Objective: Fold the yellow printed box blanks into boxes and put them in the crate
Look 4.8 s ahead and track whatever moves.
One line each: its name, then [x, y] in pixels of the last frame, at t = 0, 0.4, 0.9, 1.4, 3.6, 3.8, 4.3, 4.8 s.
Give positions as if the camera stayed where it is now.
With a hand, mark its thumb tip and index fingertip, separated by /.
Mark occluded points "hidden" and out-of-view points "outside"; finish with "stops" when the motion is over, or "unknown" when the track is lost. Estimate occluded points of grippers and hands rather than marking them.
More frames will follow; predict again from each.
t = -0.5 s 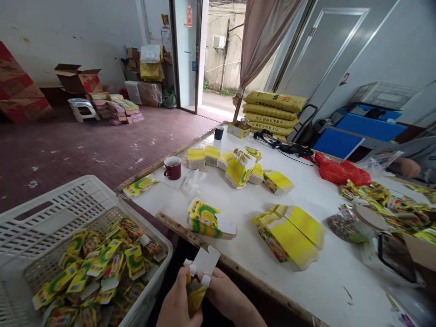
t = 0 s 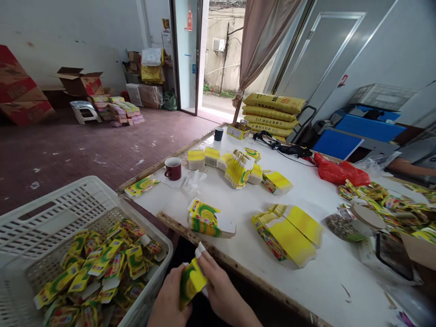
yellow printed box: hidden hidden hidden [206, 213] [169, 284] [178, 295] [177, 274] [193, 287]
left hand: [183, 298]/[187, 268] [187, 302]/[191, 271] [198, 288]/[193, 262] [164, 269]/[140, 254] unknown
right hand: [198, 282]/[191, 255] [200, 306]/[194, 289] [199, 274]/[193, 251] [210, 221]/[212, 220] [195, 277]/[190, 279] [192, 284]/[188, 295] [191, 290]/[186, 274] [203, 254]/[192, 275]

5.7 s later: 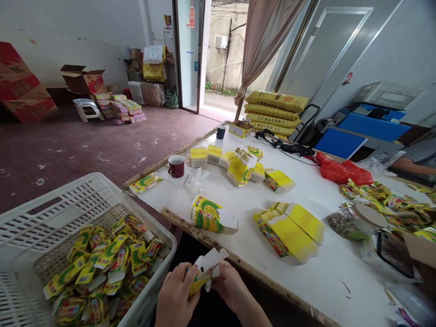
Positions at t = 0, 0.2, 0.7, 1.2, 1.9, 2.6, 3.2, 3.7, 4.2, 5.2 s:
yellow printed box: [203, 275] [201, 272] [198, 267] [187, 269] [201, 283] [193, 282] [192, 278] [190, 265] [197, 271] hidden
left hand: [188, 282]/[198, 266] [190, 278]/[196, 264] [188, 273]/[193, 263] [193, 277]/[177, 257] [204, 295]/[198, 264] [196, 292]/[197, 268] [197, 288]/[195, 265] [178, 259]/[173, 253] [187, 269]/[180, 259] [136, 267]/[121, 265]
right hand: [210, 272]/[209, 268] [206, 269]/[207, 268] [210, 265]/[214, 265] [206, 268]/[199, 261] [199, 275]/[191, 253] [203, 286]/[191, 270] [200, 291]/[187, 281] [197, 274]/[196, 260] [207, 274]/[204, 252] [219, 219]/[221, 215]

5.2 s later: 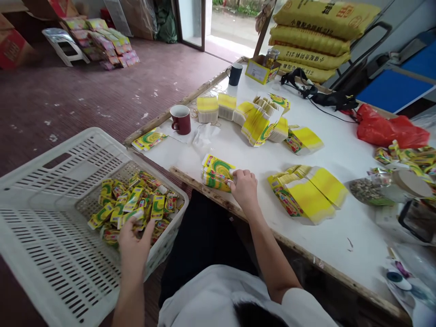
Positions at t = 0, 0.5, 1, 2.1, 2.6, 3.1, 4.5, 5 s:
yellow printed box: [220, 169] [175, 224] [186, 220] [205, 230] [201, 227] [203, 234] [201, 227] [202, 221]
left hand: [150, 220]/[137, 217] [161, 236]/[184, 215] [176, 216]/[177, 213] [211, 233]/[193, 214] unknown
right hand: [228, 181]/[231, 176] [188, 250]/[196, 237] [195, 226]/[202, 224] [215, 211]/[211, 221] [220, 223]/[200, 217] [203, 231]/[190, 219] [213, 232]/[208, 225] [213, 228]/[208, 223]

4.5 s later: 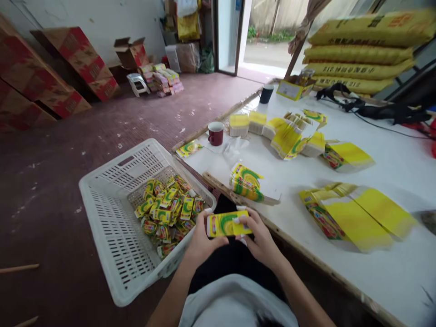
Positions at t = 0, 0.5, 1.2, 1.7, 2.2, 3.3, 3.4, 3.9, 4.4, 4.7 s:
yellow printed box: [228, 224] [229, 220] [233, 221] [236, 220] [175, 205] hidden hidden hidden hidden hidden
yellow printed box: hidden hidden hidden hidden hidden [206, 222] [206, 221] [225, 231] [225, 220] [231, 222]
left hand: [227, 235]/[214, 213] [221, 221]/[213, 215] [225, 225]/[216, 213] [230, 228]/[226, 218] [169, 210]/[156, 209] [202, 215]/[215, 215] [201, 214]/[212, 217] [207, 232]/[216, 211] [236, 230]/[221, 215] [237, 235]/[224, 208]
right hand: [240, 232]/[235, 223] [240, 228]/[235, 222] [247, 228]/[243, 201] [247, 213]/[242, 198] [325, 200]/[330, 192] [217, 244]/[226, 236] [214, 245]/[224, 235] [243, 229]/[240, 233] [241, 229]/[238, 228] [242, 216]/[246, 216]

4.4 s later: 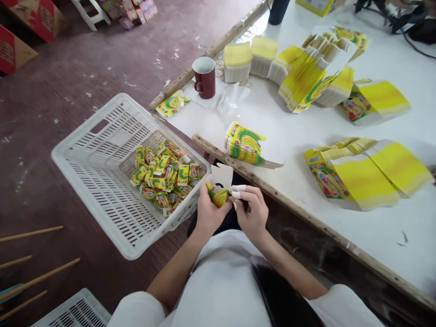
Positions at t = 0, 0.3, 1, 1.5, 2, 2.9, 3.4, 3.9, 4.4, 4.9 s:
yellow printed box: [219, 189] [226, 190] [231, 188] [234, 182] [225, 182] [232, 190] [228, 190] [226, 195] [228, 189] [224, 190]
left hand: [232, 197]/[215, 183] [233, 202]/[218, 176] [230, 196]/[228, 185] [226, 189]/[234, 182] [224, 189]/[218, 176] [233, 202]/[227, 182] [230, 201]/[224, 175] [228, 208]/[219, 184] [229, 200]/[213, 175] [220, 188]/[212, 178]
right hand: [237, 197]/[234, 198] [239, 185]/[243, 184] [241, 191]/[244, 191] [239, 191]/[238, 188] [236, 188]/[234, 190] [237, 193]/[220, 178] [239, 187]/[235, 167] [239, 203]/[232, 197] [240, 196]/[233, 190] [237, 199]/[230, 194]

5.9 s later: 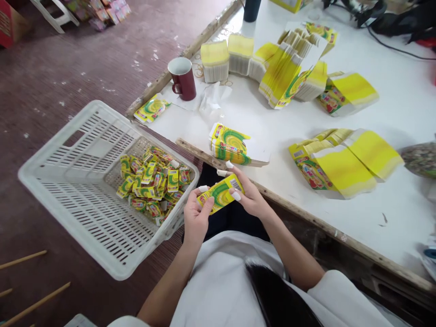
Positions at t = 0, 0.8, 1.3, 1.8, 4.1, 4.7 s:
yellow printed box: [230, 140] [234, 139] [236, 140] [254, 152] [245, 170] [248, 172]
right hand: [230, 190]/[227, 163] [246, 153]/[245, 149] [243, 151]/[249, 145] [261, 173]/[269, 166] [263, 184]/[260, 177] [264, 184]/[260, 181]

